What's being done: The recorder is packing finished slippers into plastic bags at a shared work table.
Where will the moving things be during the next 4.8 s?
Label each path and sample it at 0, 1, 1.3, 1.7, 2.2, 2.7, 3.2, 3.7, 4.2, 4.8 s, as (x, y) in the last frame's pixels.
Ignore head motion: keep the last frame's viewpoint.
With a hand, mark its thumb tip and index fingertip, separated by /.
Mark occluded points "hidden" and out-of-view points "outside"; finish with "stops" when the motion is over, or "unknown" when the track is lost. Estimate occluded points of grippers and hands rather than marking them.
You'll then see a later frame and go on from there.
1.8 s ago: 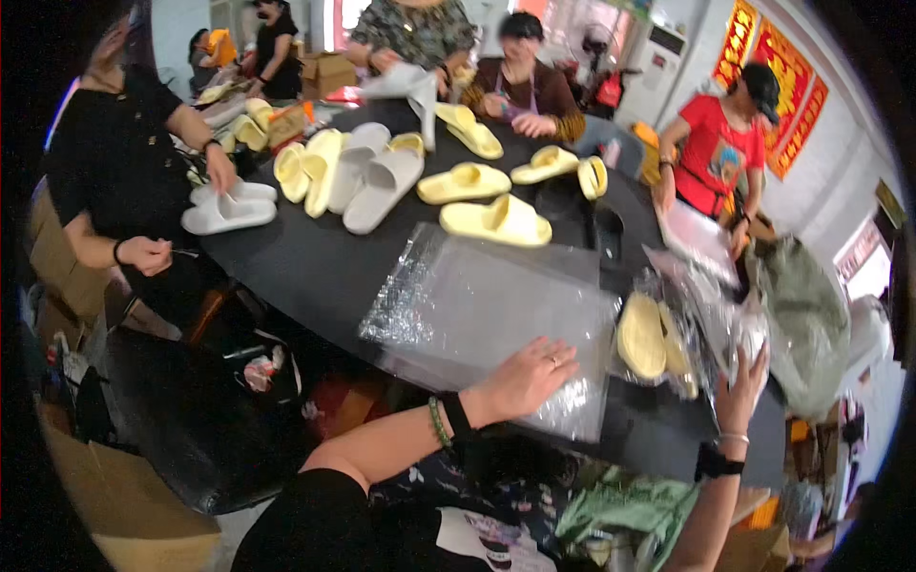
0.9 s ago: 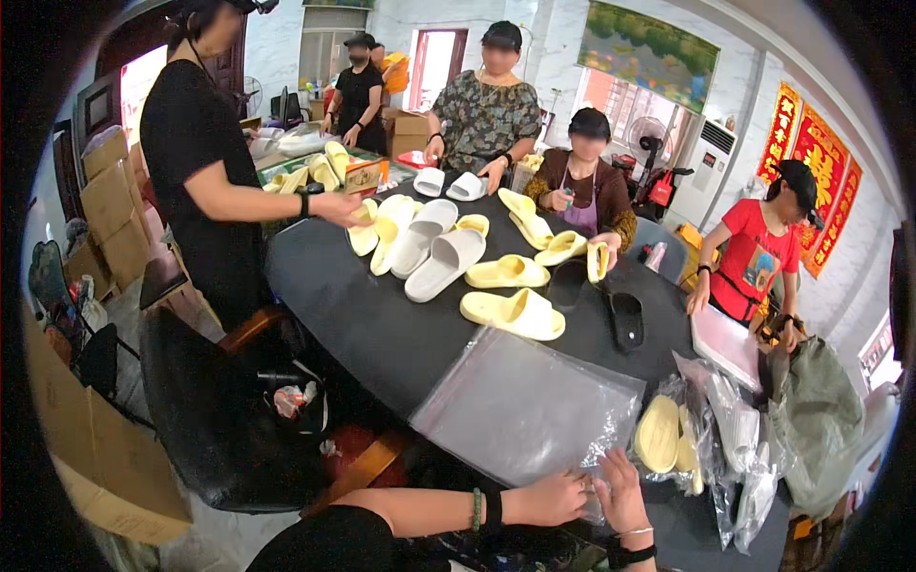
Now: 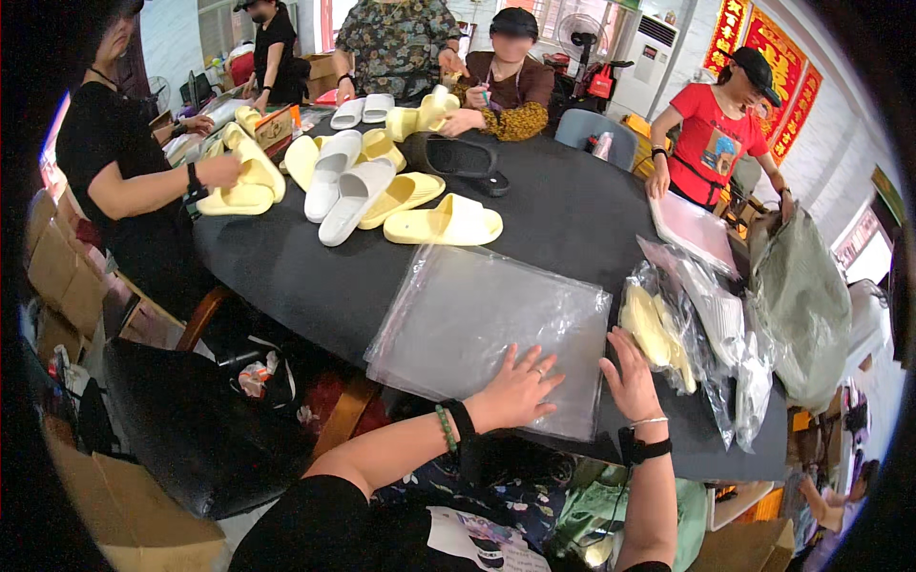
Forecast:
bagged yellow slippers: hidden hidden hidden (592, 550) (595, 551) (595, 542) (590, 543) (585, 544) outside (836, 416)
left hand: (553, 409)/(560, 375) (541, 401)/(552, 370) (523, 381)/(537, 349) (515, 381)/(531, 352) (521, 393)/(531, 359) (526, 394)/(537, 359) (529, 394)/(540, 359) (529, 398)/(538, 363) (528, 388)/(540, 356) (535, 397)/(543, 362)
right hand: (602, 363)/(613, 336) (696, 480)/(697, 472) (637, 544)/(640, 545) (583, 551)/(570, 557) (556, 516)/(568, 515) (573, 462)/(583, 458) (578, 460)/(583, 459) (574, 515)/(569, 518) outside (813, 476)/(842, 483)

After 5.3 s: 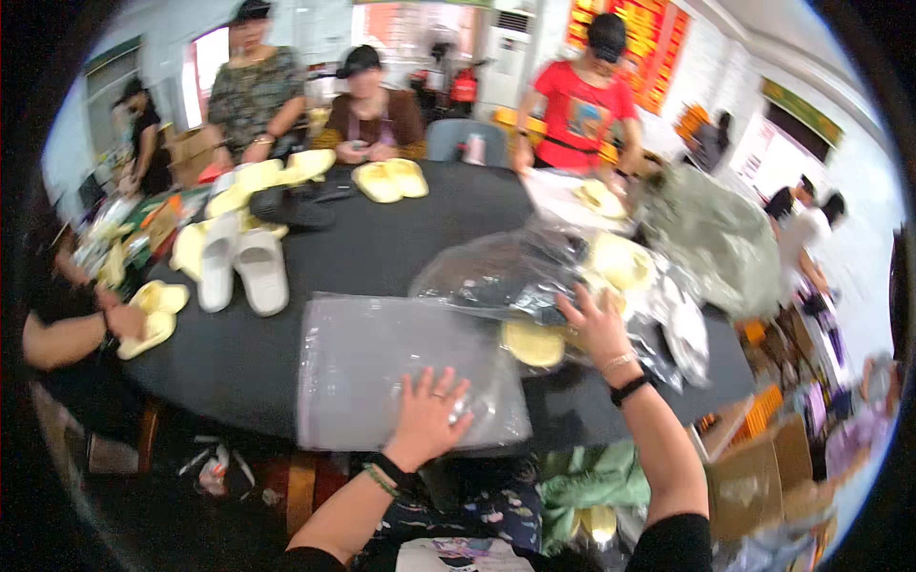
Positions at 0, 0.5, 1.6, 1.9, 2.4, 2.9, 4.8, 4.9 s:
pair of white slippers: hidden hidden hidden hidden hidden hidden (783, 454) (822, 381)
clear plastic bag: hidden hidden hidden hidden hidden hidden (783, 454) (822, 381)
left hand: (470, 417)/(463, 384) (474, 421)/(467, 388) (440, 410)/(439, 377) unknown
right hand: (581, 323)/(564, 294) (598, 341)/(574, 308) (577, 515)/(578, 517) (621, 525)/(615, 536) (608, 496)/(628, 485) (586, 444)/(606, 428) (752, 507)/(770, 497) (795, 440)/(822, 439)

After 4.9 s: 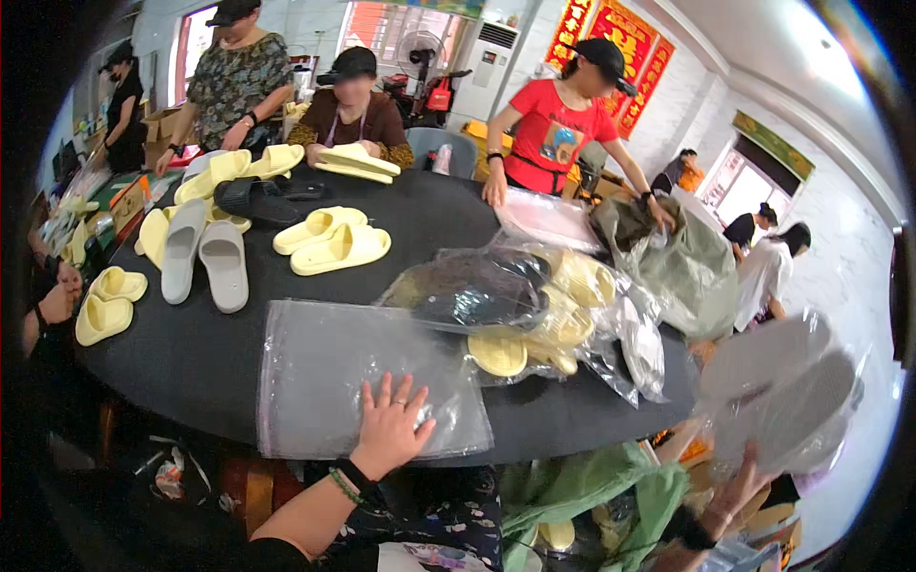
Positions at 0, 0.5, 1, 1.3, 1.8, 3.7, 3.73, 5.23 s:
pair of white slippers: (780, 393) (519, 253) (486, 260) (469, 266) (393, 296) (359, 379) (358, 381) (391, 368)
pair of white slippers: hidden (546, 223) (479, 236) stops
clear plastic bag: (780, 393) (516, 253) (485, 264) (467, 269) (388, 305) (354, 377) (353, 378) (369, 371)
clear plastic bag: hidden (546, 223) (479, 236) stops
left hand: (431, 422)/(423, 389) (438, 422)/(428, 390) (435, 421)/(426, 389) (437, 418)/(430, 391) (374, 451)/(378, 437) (271, 321)/(271, 320) (272, 321)/(272, 320) (257, 329)/(261, 333)
right hand: (754, 447)/(781, 446) (596, 285)/(578, 249) (535, 298)/(541, 245) (523, 293)/(519, 266) (490, 278)/(469, 267) (474, 326)/(480, 319) (470, 333)/(476, 328) (465, 389)/(473, 357)

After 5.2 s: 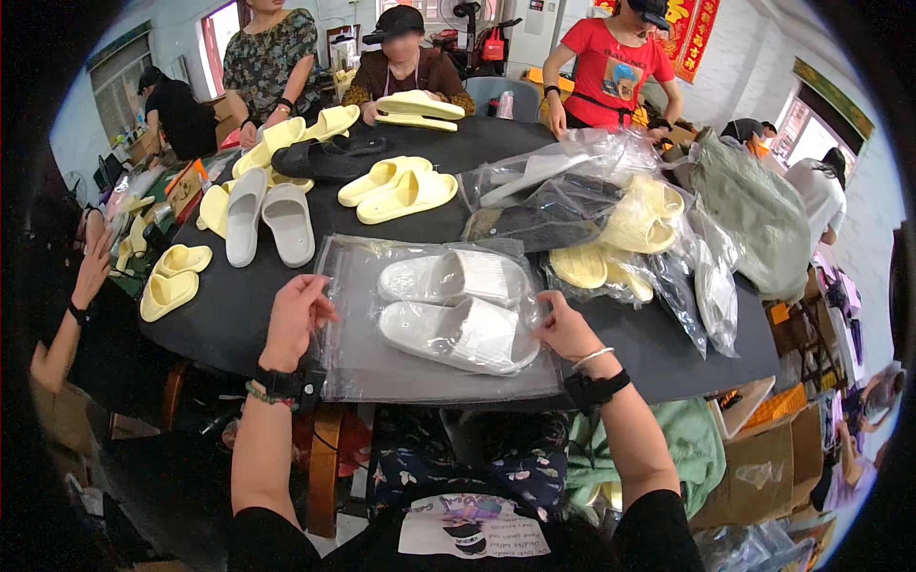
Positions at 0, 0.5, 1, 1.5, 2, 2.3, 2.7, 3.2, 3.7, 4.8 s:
pair of white slippers: (458, 310) (461, 315) (458, 319) (458, 319) (464, 320) (456, 327) (329, 317) (220, 260) (447, 317) (209, 237)
left hand: (319, 280)/(324, 284) (325, 262)/(336, 279) (307, 277)/(324, 280) (348, 328)/(377, 298) (432, 332)/(457, 290) (449, 325)/(454, 312) (316, 320)/(329, 306) (206, 269)/(203, 255) (448, 322)/(440, 314) (248, 232)/(240, 215)
right hand: (533, 332)/(542, 299) (502, 272)/(505, 256) (510, 292)/(528, 247) (536, 368)/(532, 278) (543, 379)/(527, 287) (543, 380)/(528, 291) (541, 373)/(521, 286) (513, 379)/(516, 318) (487, 380)/(522, 336) (495, 382)/(528, 339)

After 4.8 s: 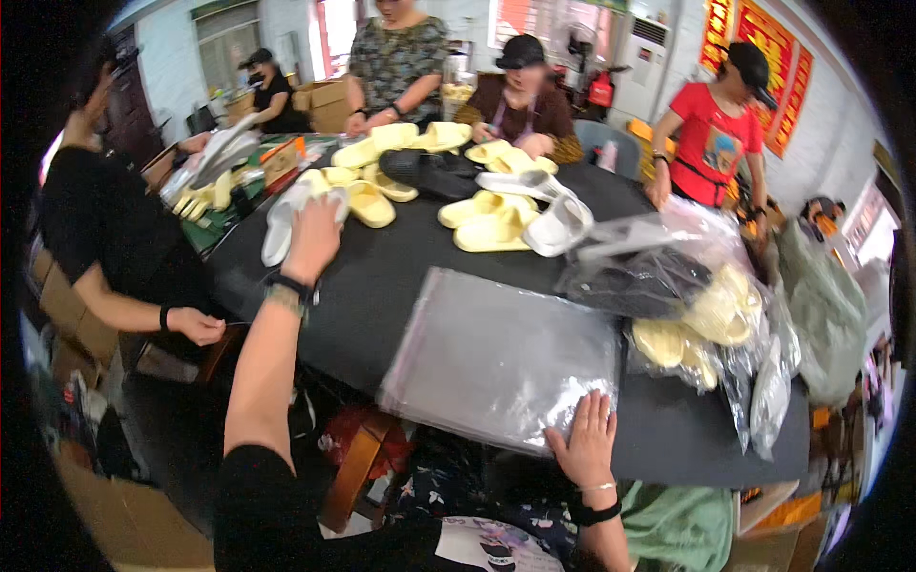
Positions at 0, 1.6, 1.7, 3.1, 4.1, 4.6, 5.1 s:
pair of white slippers: (301, 222) (248, 244) stops
pair of white slippers: (637, 235) (638, 208) (640, 205) (505, 364) (503, 368) (500, 365) (496, 343)
clear plastic bag: (637, 235) (638, 208) (640, 205) (522, 380) (512, 373) (517, 372) (510, 361)
left hand: (341, 227)/(336, 208) (518, 421)/(523, 387) (516, 421)/(521, 386) (479, 429)/(491, 416) (394, 319)/(399, 324) (463, 301)/(449, 310) (449, 267)/(442, 267)
right hand: (548, 431)/(591, 397) (659, 188)/(662, 194) (665, 179)/(669, 185) (513, 412)/(510, 369) (616, 374)/(628, 354) (608, 352)/(613, 329) (592, 354)/(607, 322)

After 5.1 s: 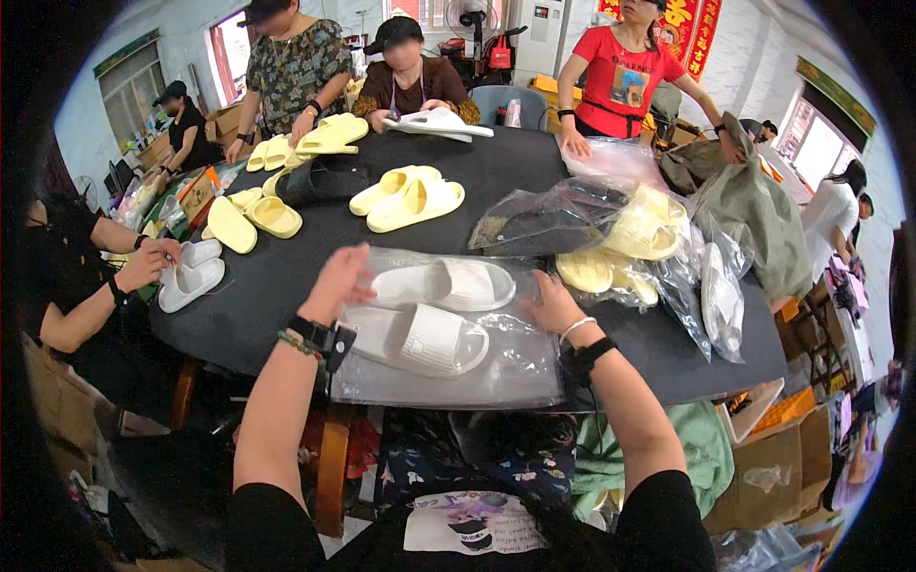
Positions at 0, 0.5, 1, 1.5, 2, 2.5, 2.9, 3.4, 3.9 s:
pair of white slippers: (429, 312) (431, 317) (438, 318) (441, 318) (432, 318) (432, 318) (451, 330) (454, 328) (341, 316)
left hand: (367, 250)/(363, 253) (356, 300)/(341, 275) (358, 322)/(345, 296) (359, 322)/(366, 317) (371, 330)/(379, 306) (396, 334)/(428, 292) (422, 324)/(465, 290) (444, 318)/(460, 310) (340, 316)/(336, 312)
right hand: (527, 302)/(535, 268) (527, 387)/(523, 310) (533, 419)/(514, 335) (533, 369)/(525, 287) (534, 379)/(525, 296) (531, 377)/(527, 296) (534, 379)/(534, 305) (545, 378)/(542, 291) (536, 377)/(528, 290)

